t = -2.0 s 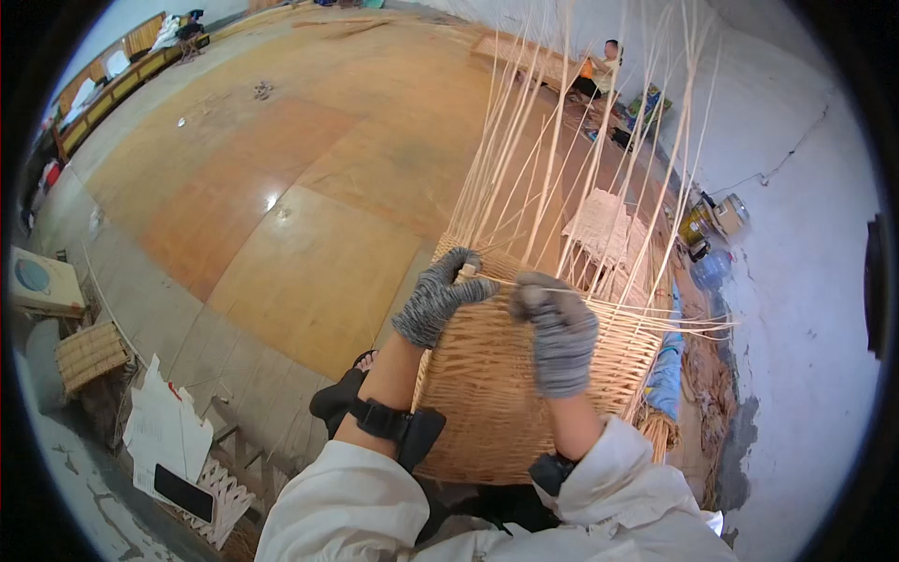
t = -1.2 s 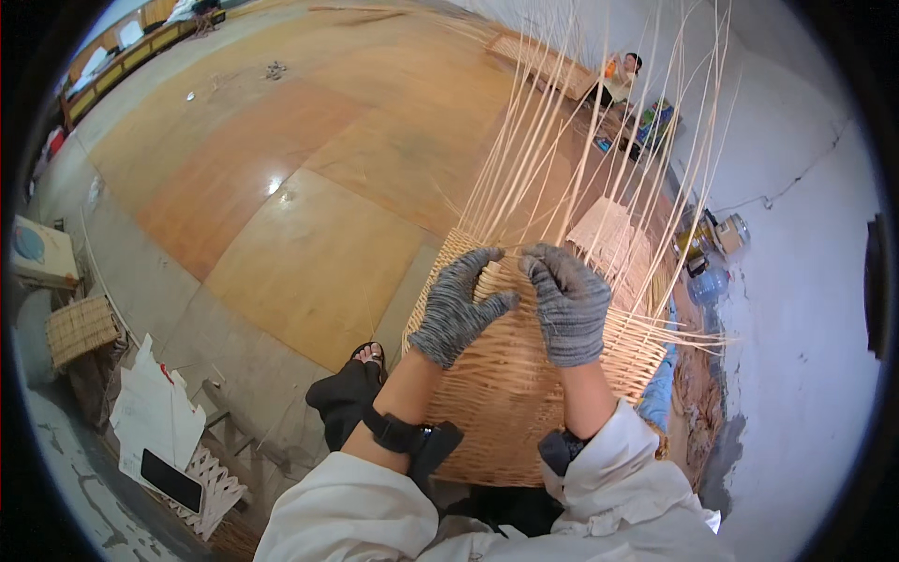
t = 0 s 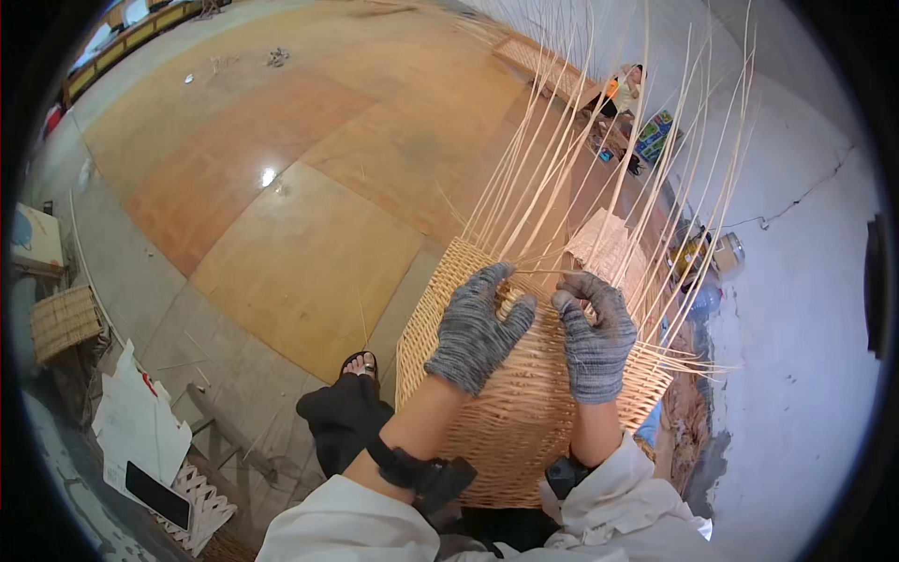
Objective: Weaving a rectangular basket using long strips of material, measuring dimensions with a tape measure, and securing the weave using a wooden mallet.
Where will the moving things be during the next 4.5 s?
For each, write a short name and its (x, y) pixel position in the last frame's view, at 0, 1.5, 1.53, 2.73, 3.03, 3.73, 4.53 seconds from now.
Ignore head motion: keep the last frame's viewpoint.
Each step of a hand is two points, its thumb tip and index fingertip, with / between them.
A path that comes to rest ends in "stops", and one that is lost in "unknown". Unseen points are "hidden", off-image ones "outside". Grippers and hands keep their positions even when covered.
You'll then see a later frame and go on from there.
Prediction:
rectangular wicker basket: (527, 386) (550, 405) (559, 410) (456, 348) (490, 377) (529, 439) (588, 436)
blue tape measure: hidden hidden hidden hidden hidden (597, 458) (549, 553)
left hand: (526, 300)/(507, 272) (483, 327)/(469, 298) (500, 344)/(490, 316) (381, 372)/(335, 343) (425, 383)/(398, 354) (446, 470)/(423, 444) (536, 513)/(531, 502)
right hand: (559, 297)/(571, 280) (653, 433)/(659, 423) (658, 429)/(666, 418) (494, 497)/(493, 496) (566, 511)/(557, 511) (606, 445)/(601, 442) (521, 548)/(522, 531)

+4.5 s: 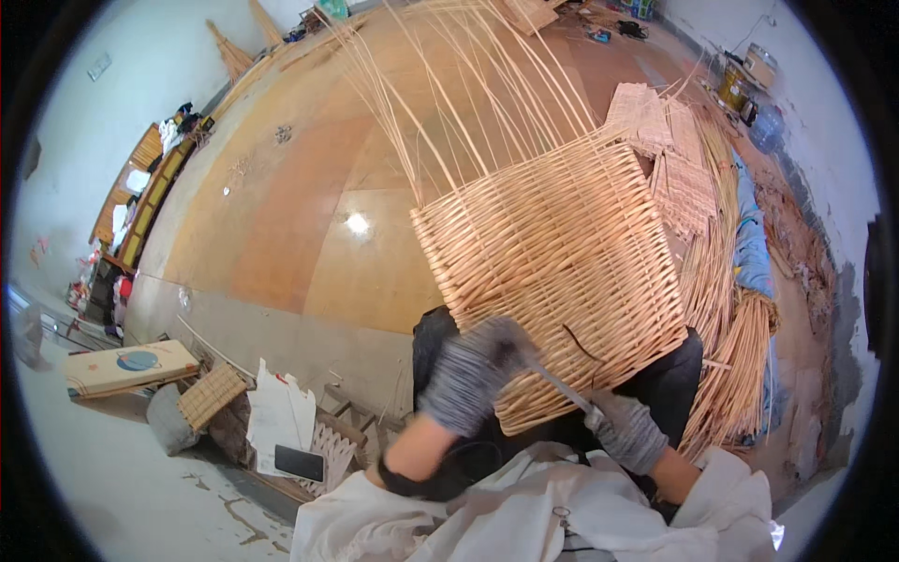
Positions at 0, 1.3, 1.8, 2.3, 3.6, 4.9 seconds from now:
blue tape measure: (596, 419) (540, 461) (589, 446) (571, 447) (604, 433) (622, 406)
left hand: (532, 358)/(523, 346) (437, 207)/(431, 191) (461, 190)/(455, 169) (450, 189)/(446, 171) (435, 151)/(432, 172) (474, 160)/(465, 148)
right hand: (581, 423)/(586, 405) (521, 433)/(513, 437) (565, 415)/(558, 418) (547, 421)/(542, 419) (594, 403)/(586, 409) (625, 372)/(616, 378)

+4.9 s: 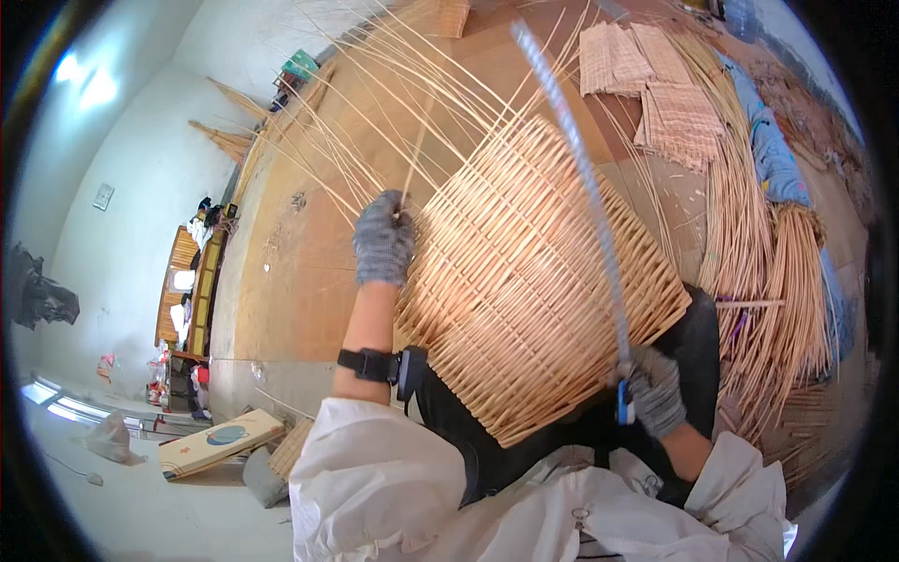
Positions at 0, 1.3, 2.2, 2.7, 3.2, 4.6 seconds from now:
blue tape measure: (625, 403) (632, 352) (630, 358) (636, 429) (612, 448) (662, 402)
left hand: (406, 205)/(396, 196) (419, 193)/(411, 189) (416, 180)/(405, 166) (428, 185)/(407, 187) (416, 195)/(406, 179) (446, 187)/(430, 174)
right hand: (622, 365)/(616, 372) (627, 309)/(620, 321) (627, 317)/(621, 324) (615, 398)/(610, 402) (594, 415)/(587, 417) (667, 355)/(656, 355)

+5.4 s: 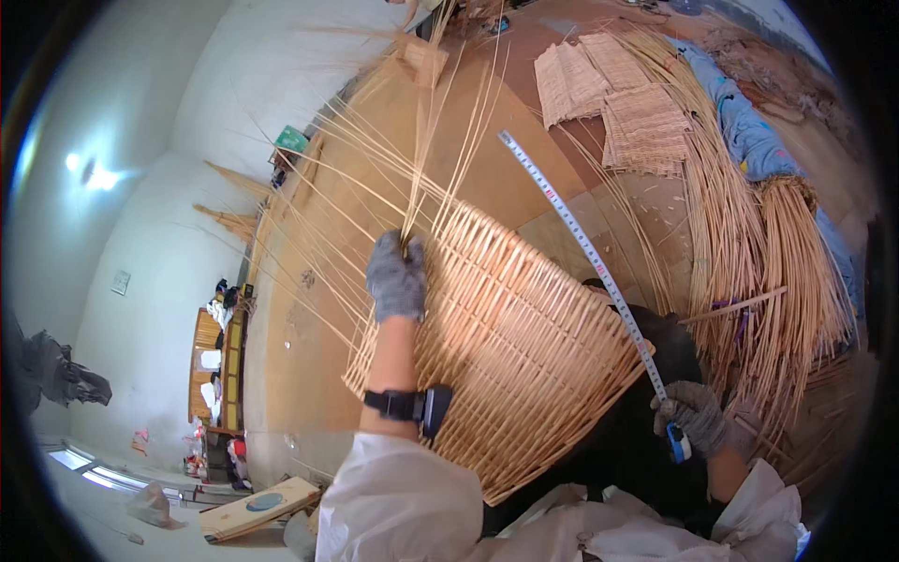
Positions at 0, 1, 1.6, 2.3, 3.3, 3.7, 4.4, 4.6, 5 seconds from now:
rectangular wicker basket: (494, 351) (497, 351) (487, 339) (494, 339) (491, 329) (463, 380) (520, 325) (529, 331) (514, 346)
blue tape measure: (678, 443) (629, 444) (680, 412) (669, 400) (700, 390) (684, 364) (601, 420) (612, 425) (598, 437)
left hand: (412, 238)/(403, 243) (408, 260)/(405, 240) (406, 224)/(389, 209) (461, 230)/(432, 209) (486, 196)/(454, 211) (433, 260)/(412, 272) (433, 386)/(429, 383) (443, 396)/(436, 391) (425, 397)/(423, 389)
right hand: (665, 403)/(658, 407) (616, 402)/(615, 396) (663, 371)/(655, 379) (640, 359)/(637, 368) (692, 339)/(688, 347) (673, 335)/(669, 340) (592, 393)/(590, 395) (589, 413)/(592, 413) (569, 434)/(575, 433)

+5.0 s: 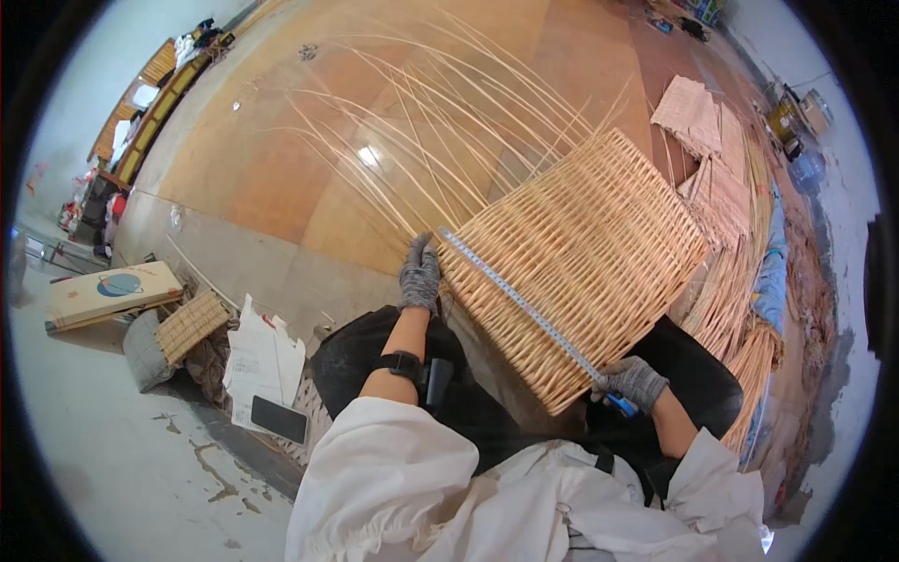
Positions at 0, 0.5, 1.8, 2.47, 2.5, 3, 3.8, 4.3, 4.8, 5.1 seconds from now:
blue tape measure: (622, 403) (590, 440) (611, 353) (611, 416) (611, 415) (625, 412) (636, 363) (641, 392) (631, 399) (666, 368)
left hand: (429, 248)/(429, 237) (428, 242)/(426, 241) (458, 196)/(447, 206) (465, 217)/(459, 216) (464, 218)/(459, 216) (461, 215)/(455, 208) (477, 172)/(470, 188) (479, 212)/(478, 200) (480, 206)/(472, 198) (502, 184)/(496, 175)
right hand: (596, 385)/(595, 387) (567, 418)/(561, 414) (604, 317)/(598, 322) (594, 391)/(589, 395) (594, 391)/(588, 393) (610, 380)/(604, 385) (626, 331)/(619, 338) (621, 365)/(617, 371) (616, 370)/(611, 376) (647, 338)/(643, 345)

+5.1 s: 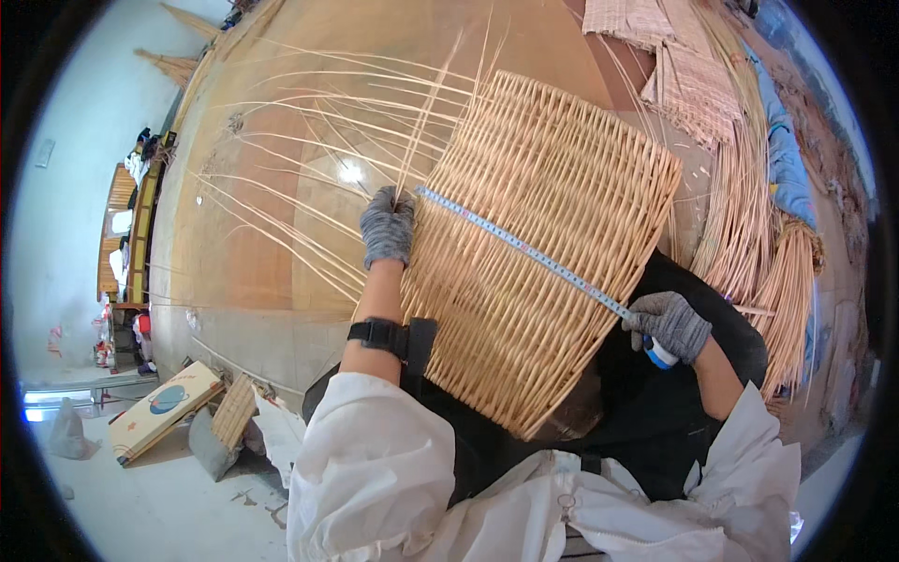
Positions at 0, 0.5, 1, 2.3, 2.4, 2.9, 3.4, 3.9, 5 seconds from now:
rectangular wicker basket: (534, 250) (526, 253) (533, 251) (521, 251) (522, 251) (547, 236) (557, 230) (562, 229) (520, 231)
blue tape measure: (660, 353) (652, 362) (678, 328) (676, 325) (676, 325) (700, 275) (709, 261) (733, 239) (701, 230)
left hand: (408, 202)/(401, 193) (410, 193)/(405, 185) (425, 176)/(405, 191) (430, 154)/(420, 165) (429, 155)/(420, 166) (428, 134)/(421, 155) (459, 117)/(440, 124) (489, 83)/(471, 82) (476, 88)/(473, 84)
right hand: (627, 322)/(626, 330) (623, 336)/(621, 341) (654, 292)/(652, 301) (652, 301)/(652, 308) (651, 299)/(651, 306) (681, 239)/(676, 242) (687, 230)/(686, 238) (705, 207)/(706, 216) (681, 191)/(682, 199)

